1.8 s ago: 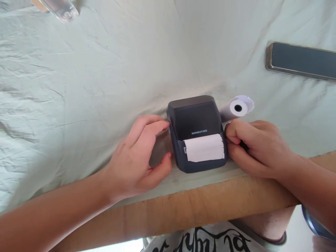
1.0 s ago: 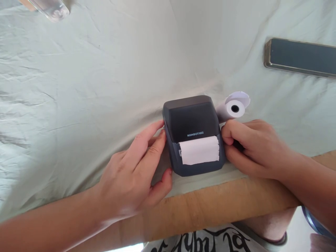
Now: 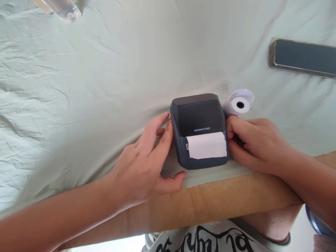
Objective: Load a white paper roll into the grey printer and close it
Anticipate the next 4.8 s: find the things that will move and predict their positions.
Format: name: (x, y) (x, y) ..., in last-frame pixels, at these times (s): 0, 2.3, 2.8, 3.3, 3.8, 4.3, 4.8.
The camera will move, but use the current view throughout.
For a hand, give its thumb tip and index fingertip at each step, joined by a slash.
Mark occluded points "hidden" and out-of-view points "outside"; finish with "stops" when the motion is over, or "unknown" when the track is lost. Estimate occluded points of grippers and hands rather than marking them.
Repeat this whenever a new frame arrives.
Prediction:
white paper roll with narrow core: (237, 105) (237, 105) (237, 105) (237, 105) (236, 113) (233, 113) (231, 109)
white paper roll with wide black core: (206, 146) (279, 74) (265, 80) (266, 72) stops
left hand: (173, 166)/(179, 119) (172, 157)/(176, 118) (174, 155)/(176, 117) (172, 156)/(173, 119) (174, 159)/(175, 118) (173, 156)/(174, 119) (173, 155)/(175, 119)
right hand: (226, 138)/(226, 140) (304, 42)/(261, 74) (239, 94)/(250, 83) (250, 108)/(249, 90) (235, 119)/(222, 112) (223, 122)/(218, 113) (225, 121)/(224, 103)

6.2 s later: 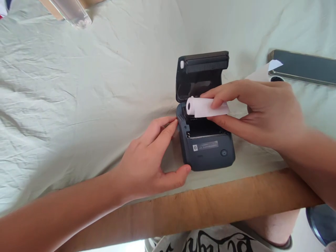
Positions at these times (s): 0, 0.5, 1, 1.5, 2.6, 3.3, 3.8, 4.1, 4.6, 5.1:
white paper roll with narrow core: (207, 107) (207, 123) (205, 133) (209, 149) (211, 147) (211, 147) (211, 147) (211, 147) (204, 126) (261, 95)
left hand: (180, 160)/(182, 122) (182, 161)/(183, 110) (176, 164)/(196, 150) (177, 159)/(193, 148) (182, 162)/(183, 117) (179, 160)/(183, 123) (183, 164)/(180, 121) (182, 163)/(183, 121) (184, 163)/(184, 120) (185, 163)/(186, 118)
right hand: (208, 110)/(208, 114) (213, 129)/(218, 136) (223, 112)/(229, 109) (223, 100)/(212, 86) (224, 124)/(203, 101) (216, 127)/(199, 98) (218, 129)/(210, 104) (227, 94)/(239, 99) (203, 123)/(205, 120) (285, 58)/(235, 85)

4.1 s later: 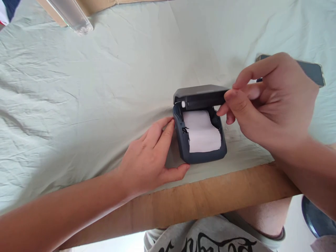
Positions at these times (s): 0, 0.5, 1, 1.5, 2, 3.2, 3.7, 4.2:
white paper roll with narrow core: (200, 126) (199, 124) (244, 94) (239, 104) (225, 102) stops
white paper roll with wide black core: (255, 81) (255, 81) (255, 81) (255, 81) (255, 81) (245, 85) (244, 87) (214, 114)
right hand: (216, 93)/(227, 98) (198, 121)/(200, 118) (257, 64)/(224, 87) (215, 111)/(223, 107) (252, 87)/(263, 62) (230, 98)/(234, 73) (227, 102)/(227, 80) (218, 111)/(207, 112)

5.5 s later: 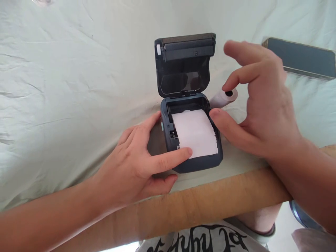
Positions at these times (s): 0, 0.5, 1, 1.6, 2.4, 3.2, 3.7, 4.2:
white paper roll with wide black core: (194, 130) (197, 144) stops
left hand: (163, 161)/(187, 148) (165, 163)/(184, 150) (165, 163)/(181, 133) (166, 163)/(169, 113) (174, 170)/(165, 114) (178, 169)/(176, 123) (181, 171)/(166, 128) (171, 158)/(163, 110)
right hand: (211, 107)/(211, 95) (228, 112)/(224, 128) (211, 141)/(202, 140) (220, 124)/(240, 137) (215, 132)/(224, 138) (213, 133)/(219, 138) (212, 129)/(209, 135) (220, 131)/(239, 125)

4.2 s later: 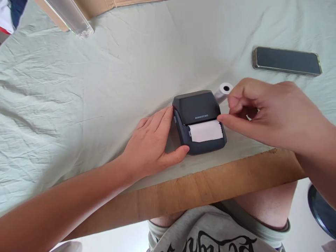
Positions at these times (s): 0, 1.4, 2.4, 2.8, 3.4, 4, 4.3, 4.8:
white paper roll with narrow core: (223, 92) (223, 92) (223, 92) (226, 102) (212, 101) (197, 99) (196, 109) (194, 117)
white paper roll with wide black core: (205, 131) hidden (253, 71) stops
left hand: (183, 144)/(174, 107) (186, 148)/(173, 109) (183, 146)/(178, 101) (182, 148)/(178, 101) (183, 146)/(176, 105) (184, 148)/(175, 108) (183, 149)/(176, 105) (187, 167)/(195, 125)

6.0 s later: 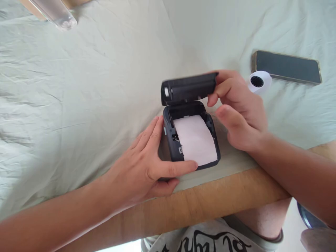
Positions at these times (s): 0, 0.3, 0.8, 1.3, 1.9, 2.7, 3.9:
white paper roll with narrow core: (194, 134) (196, 136) (198, 150) stops
left hand: (170, 170)/(187, 161) (169, 168)/(193, 162) (170, 165)/(189, 152) (164, 157)/(181, 134) (175, 164)/(171, 114) (171, 165)/(173, 120) (175, 165)/(181, 126)
right hand: (215, 107)/(206, 114) (207, 111)/(213, 125) (189, 125)/(187, 110) (187, 127)/(177, 111) (210, 114)/(194, 104) (206, 125)/(189, 108) (202, 126)/(187, 108)

